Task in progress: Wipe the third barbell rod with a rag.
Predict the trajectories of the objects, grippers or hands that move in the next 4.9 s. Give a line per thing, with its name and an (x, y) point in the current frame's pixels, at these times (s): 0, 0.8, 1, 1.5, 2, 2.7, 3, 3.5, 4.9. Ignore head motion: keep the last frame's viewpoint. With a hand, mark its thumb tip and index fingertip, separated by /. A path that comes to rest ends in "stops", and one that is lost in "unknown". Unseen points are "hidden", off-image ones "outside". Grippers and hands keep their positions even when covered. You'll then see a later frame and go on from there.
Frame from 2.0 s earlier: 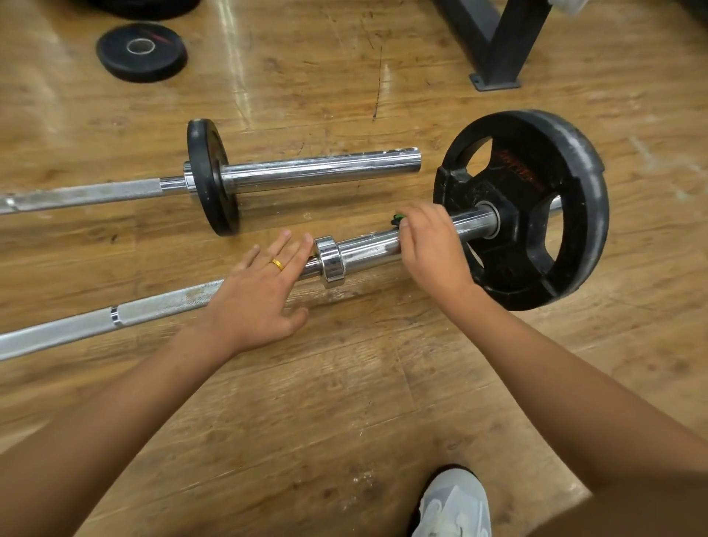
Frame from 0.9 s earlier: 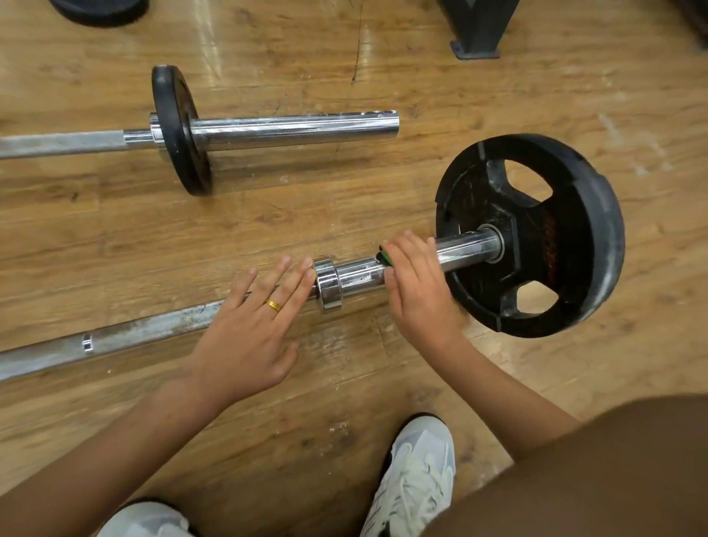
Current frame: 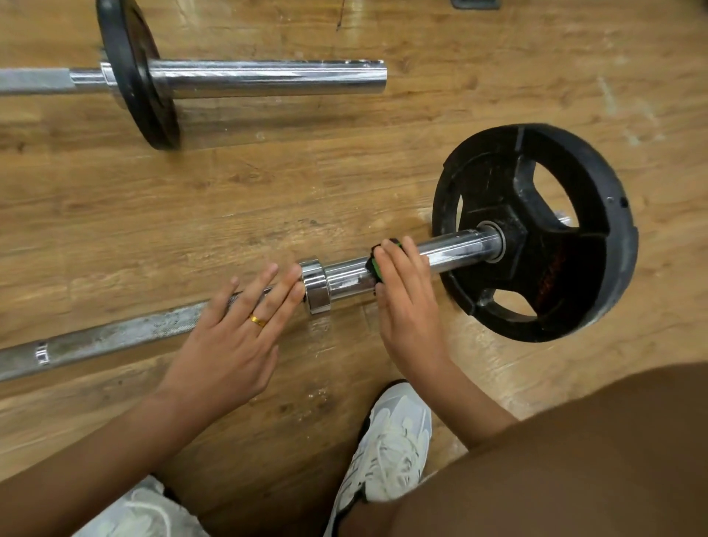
green and black rag: (376, 266) (387, 267) (360, 273) (354, 271) (374, 269) (466, 240) (403, 253) (335, 277) (330, 217)
steel barbell with large black plate: (315, 286) (320, 299) (317, 293) (315, 289) (317, 296) (315, 291) (315, 288) (313, 289) (302, 244)
left hand: (275, 339)/(293, 279) (277, 350)/(299, 294) (281, 349)/(298, 286) (244, 343)/(234, 279) (244, 352)/(236, 286) (239, 346)/(235, 281) (238, 343)/(234, 278) (236, 344)/(236, 276) (218, 325)/(214, 254)
right hand: (383, 282)/(382, 248) (396, 279)/(393, 250) (369, 288)/(367, 253) (370, 288)/(367, 250) (386, 288)/(387, 253) (471, 262)/(470, 228) (413, 268)/(408, 238) (342, 301)/(335, 261) (342, 227)/(332, 205)

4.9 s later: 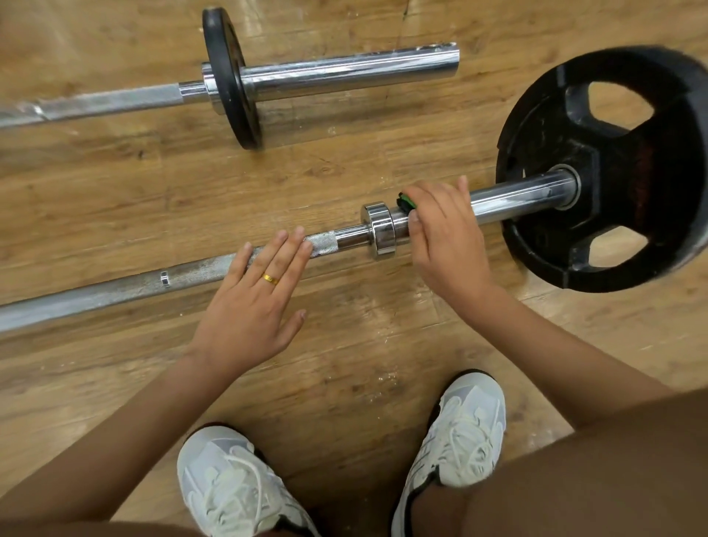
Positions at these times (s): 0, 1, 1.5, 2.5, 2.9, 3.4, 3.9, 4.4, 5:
green and black rag: (406, 203) (406, 153) (402, 152) (392, 165) (359, 165) (359, 164) (347, 175) (359, 229) (372, 263)
steel barbell with large black plate: (378, 229) (365, 183) (365, 179) (369, 192) (351, 194) (350, 196) (336, 209) (341, 240) (352, 288)
left hand: (301, 305)/(300, 239) (203, 258)/(170, 198) (200, 281)/(168, 198) (184, 299)/(169, 217) (170, 287)/(177, 220) (169, 269)/(181, 209) (184, 282)/(177, 216) (195, 322)/(180, 247) (207, 381)/(186, 302)
right hand: (419, 212)/(408, 191) (413, 166)/(410, 145) (413, 163)/(406, 141) (415, 184)/(395, 148) (371, 180)/(362, 154) (370, 174)/(363, 157) (358, 188)/(352, 168) (362, 253)/(367, 210) (372, 280)/(377, 246)

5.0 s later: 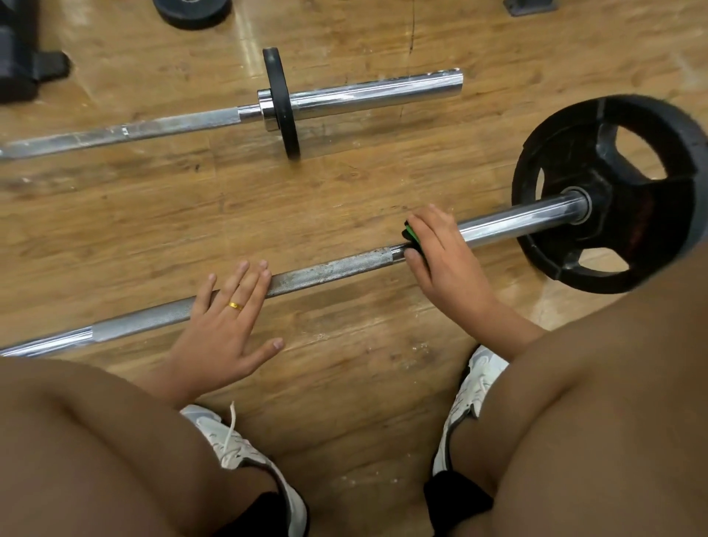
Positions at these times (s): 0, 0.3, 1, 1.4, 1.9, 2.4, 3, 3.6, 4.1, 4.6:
green and black rag: (412, 234) (415, 247) (427, 284) (412, 261) (404, 214) (396, 179) (389, 155) (341, 185) (356, 192) (341, 212)
steel barbell with large black plate: (397, 254) (402, 272) (414, 298) (401, 275) (393, 235) (385, 204) (376, 178) (401, 172) (409, 184) (407, 199)
left hand: (281, 335)/(262, 271) (289, 355)/(266, 292) (290, 377)/(273, 322) (288, 349)/(267, 290) (274, 314)/(261, 252) (248, 282)/(233, 218) (238, 264)/(214, 200) (243, 269)/(214, 200) (249, 283)/(217, 215) (248, 298)/(221, 229)
right hand: (413, 247)/(414, 220) (417, 255)/(418, 233) (436, 296)/(432, 267) (421, 275)/(417, 242) (413, 228)/(408, 201) (404, 197)/(404, 167) (399, 170)/(399, 137) (372, 208)/(346, 166) (383, 212)/(364, 174) (367, 227)/(348, 195)

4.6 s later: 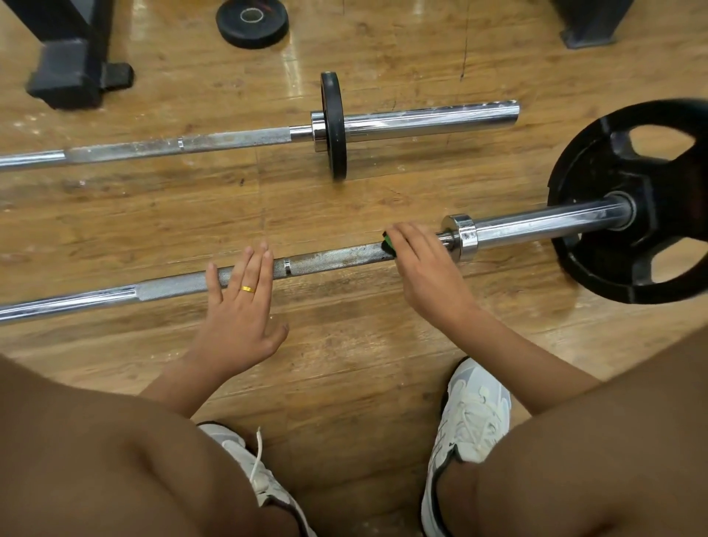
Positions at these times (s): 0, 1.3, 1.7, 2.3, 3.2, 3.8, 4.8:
green and black rag: (388, 244) (417, 291) (413, 325) (424, 317) (410, 269) (409, 237) (385, 201)
steel barbell with large black plate: (460, 237) (480, 282) (485, 307) (487, 312) (473, 266) (467, 234) (447, 194)
left hand: (285, 324)/(266, 252) (294, 368)/(270, 307) (290, 387)/(273, 336) (291, 392)/(273, 340) (287, 353)/(272, 286) (277, 325)/(265, 260) (280, 268)/(264, 197)
right hand: (414, 262)/(397, 227) (462, 314)/(428, 270) (453, 338)/(418, 304) (464, 338)/(435, 297) (449, 298)/(419, 251) (441, 261)/(417, 219) (413, 221)/(389, 179)

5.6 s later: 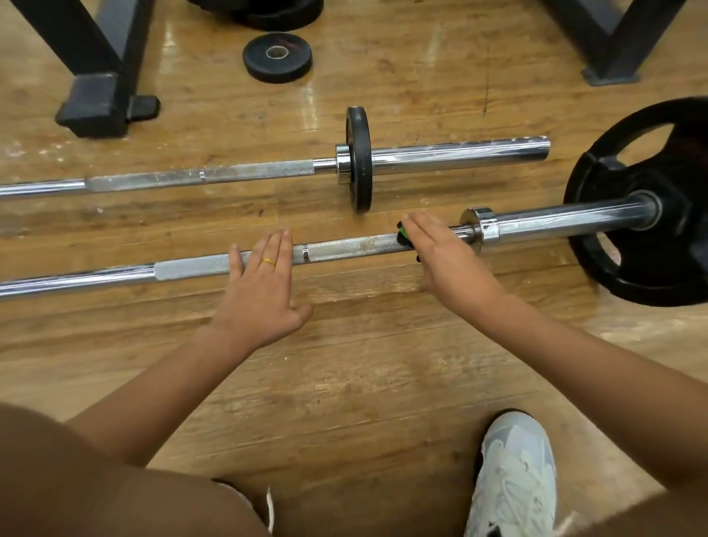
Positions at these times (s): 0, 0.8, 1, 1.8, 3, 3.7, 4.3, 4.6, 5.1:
green and black rag: (404, 234) (392, 261) (381, 271) (354, 308) (367, 257) (389, 231) (346, 236) (374, 240) (360, 262)
steel barbell with large black plate: (480, 227) (492, 257) (496, 265) (504, 287) (487, 246) (480, 221) (470, 225) (474, 233) (485, 253)
left hand: (311, 299)/(284, 229) (314, 335)/(285, 259) (314, 343)/(286, 265) (311, 375)/(285, 290) (318, 317)/(287, 246) (319, 291)/(289, 223) (318, 291)/(286, 224) (320, 294)/(286, 231) (319, 321)/(287, 253)
right hand: (437, 253)/(409, 210) (424, 278)/(392, 235) (414, 287)/(380, 245) (372, 331)/(356, 287) (405, 270)/(365, 233) (412, 239)/(384, 215) (380, 260)/(347, 208) (401, 273)/(381, 214) (383, 292)/(368, 242)

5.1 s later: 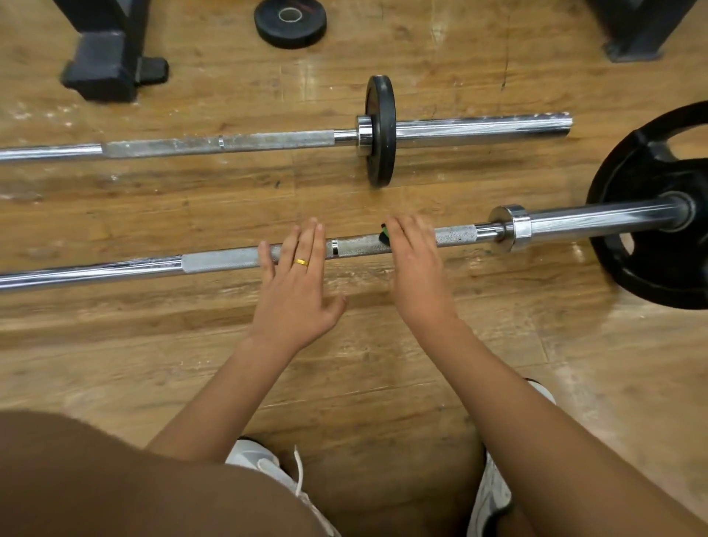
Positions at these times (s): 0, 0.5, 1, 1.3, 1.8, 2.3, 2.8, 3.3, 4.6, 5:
green and black rag: (385, 235) (396, 258) (374, 284) (421, 280) (337, 282) (321, 257) (340, 226) (376, 208) (350, 218) (349, 216)
steel barbell with large black plate: (511, 227) (522, 255) (529, 278) (530, 281) (527, 269) (517, 240) (510, 212) (505, 201) (508, 211) (504, 207)
left hand: (344, 291)/(314, 224) (344, 322)/(320, 253) (313, 321)/(279, 267) (307, 340)/(279, 281) (307, 333)/(280, 270) (299, 309)/(282, 241) (301, 278)/(280, 208) (297, 264)/(279, 195) (204, 298)/(187, 225) (205, 270)/(176, 216)
right hand: (407, 264)/(394, 214) (407, 299)/(408, 241) (395, 321)/(385, 265) (424, 320)/(433, 263) (357, 315)/(344, 268) (344, 278)/(329, 230) (357, 253)/(347, 200) (398, 240)/(388, 183) (375, 247)/(360, 195) (355, 231)/(360, 202)

